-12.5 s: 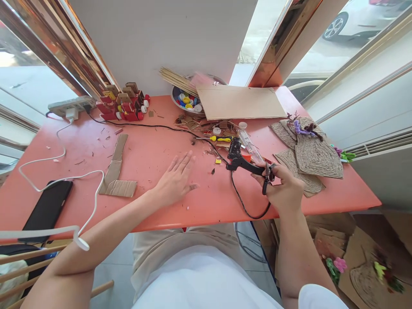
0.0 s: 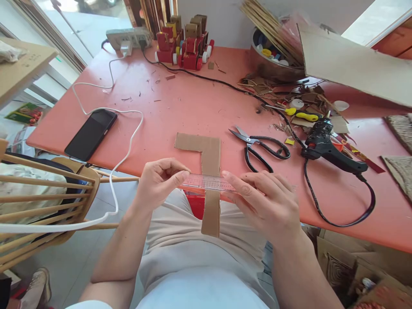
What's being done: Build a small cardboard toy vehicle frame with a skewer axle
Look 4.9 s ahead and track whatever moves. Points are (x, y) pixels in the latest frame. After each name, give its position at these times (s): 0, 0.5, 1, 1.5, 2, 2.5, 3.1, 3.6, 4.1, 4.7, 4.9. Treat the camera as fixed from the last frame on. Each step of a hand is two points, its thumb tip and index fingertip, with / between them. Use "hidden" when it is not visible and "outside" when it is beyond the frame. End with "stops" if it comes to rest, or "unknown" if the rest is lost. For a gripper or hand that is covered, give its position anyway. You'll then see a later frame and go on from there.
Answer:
L-shaped cardboard piece: (211, 157) (211, 157) (211, 159) (210, 171) stops
clear plastic ruler: (222, 183) (226, 170) (243, 151) (217, 154) (213, 155) stops
left hand: (189, 174)/(187, 178) (147, 141)/(135, 162) (206, 180)/(210, 157) (207, 196)/(201, 176) (204, 197)/(199, 179) (207, 197)/(199, 173) (209, 196)/(198, 155) (207, 193)/(197, 154) (209, 193)/(197, 158) (207, 191)/(201, 159) (206, 190)/(201, 160)
right hand: (228, 185)/(221, 174) (220, 173)/(217, 162) (239, 152)/(239, 143) (212, 153)/(203, 144) (209, 157)/(197, 148) (214, 161)/(202, 147) (231, 161)/(221, 153) (232, 161)/(219, 155) (230, 161)/(216, 155) (230, 160)/(211, 156) (230, 160)/(212, 155)

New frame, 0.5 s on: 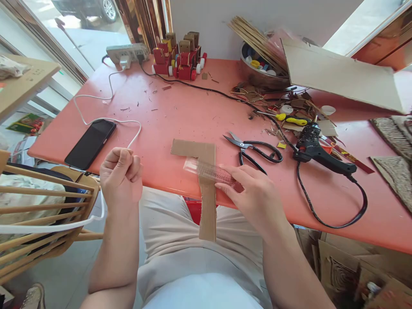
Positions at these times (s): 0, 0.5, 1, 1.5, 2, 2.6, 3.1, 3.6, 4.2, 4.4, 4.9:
L-shaped cardboard piece: (207, 162) (207, 164) (206, 176) stops
clear plastic ruler: (222, 174) (238, 155) (213, 159) (210, 159) (211, 161) (211, 162) (210, 162) (212, 162) (211, 162) stops
left hand: (143, 149)/(133, 169) (204, 185)/(207, 162) (205, 200)/(198, 181) (202, 201)/(197, 184) (205, 202)/(196, 177) (206, 201)/(194, 160) (205, 197)/(194, 160) (206, 198)/(194, 164) (205, 196)/(198, 164) (204, 195)/(198, 165) (201, 193)/(198, 161)
right hand: (216, 177)/(214, 167) (234, 156)/(234, 148) (209, 158)/(200, 149) (205, 162)/(194, 154) (210, 165)/(198, 152) (227, 165)/(217, 158) (227, 165)/(215, 160) (226, 165)/(212, 160) (226, 164)/(208, 161) (226, 164)/(208, 160) (227, 164)/(219, 162)

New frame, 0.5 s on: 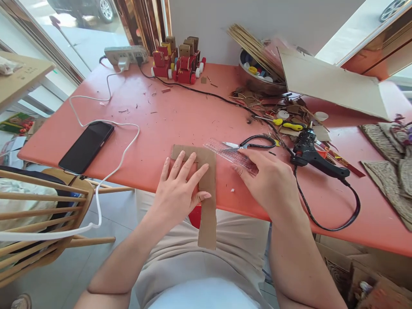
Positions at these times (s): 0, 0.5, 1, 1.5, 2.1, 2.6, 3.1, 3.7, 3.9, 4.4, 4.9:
L-shaped cardboard piece: (207, 167) (206, 180) stops
clear plastic ruler: (237, 159) (212, 162) (209, 163) (210, 165) (211, 166) (209, 165) (212, 166) (210, 166) stops
left hand: (203, 189)/(206, 166) (204, 205)/(198, 185) (202, 205)/(196, 187) (204, 206)/(195, 181) (206, 205)/(195, 164) (205, 202)/(194, 164) (206, 202)/(194, 167) (204, 200)/(198, 168) (203, 199)/(198, 169) (201, 197)/(198, 165) (200, 198)/(198, 166)
right hand: (234, 160)/(233, 152) (208, 161)/(199, 152) (205, 166)/(193, 157) (210, 169)/(198, 156) (226, 169)/(217, 161) (227, 169)/(214, 164) (226, 169)/(212, 164) (225, 168)/(208, 165) (225, 168)/(208, 164) (226, 167)/(218, 165) (226, 168)/(218, 166)

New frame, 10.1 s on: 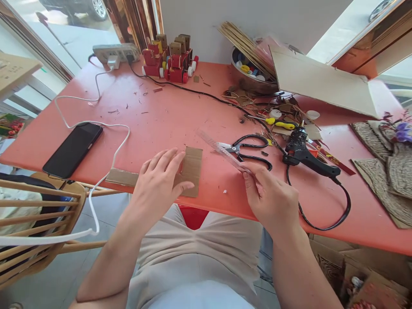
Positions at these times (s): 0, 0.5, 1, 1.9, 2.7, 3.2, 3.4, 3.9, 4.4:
L-shaped cardboard piece: (187, 182) (180, 195) stops
clear plastic ruler: (227, 154) (212, 171) (222, 171) (220, 170) stops
left hand: (185, 175)/(184, 153) (175, 202)/(186, 174) (177, 203)/(185, 175) (193, 206)/(192, 168) (191, 206)/(191, 168) stops
right hand: (247, 170)/(235, 166) (231, 181)/(212, 173) (244, 176)/(223, 170) (242, 178)/(223, 170) (242, 179)/(222, 170) (240, 178)/(221, 168) (238, 177)/(220, 169) (237, 176)/(222, 169) (238, 173)/(221, 169)

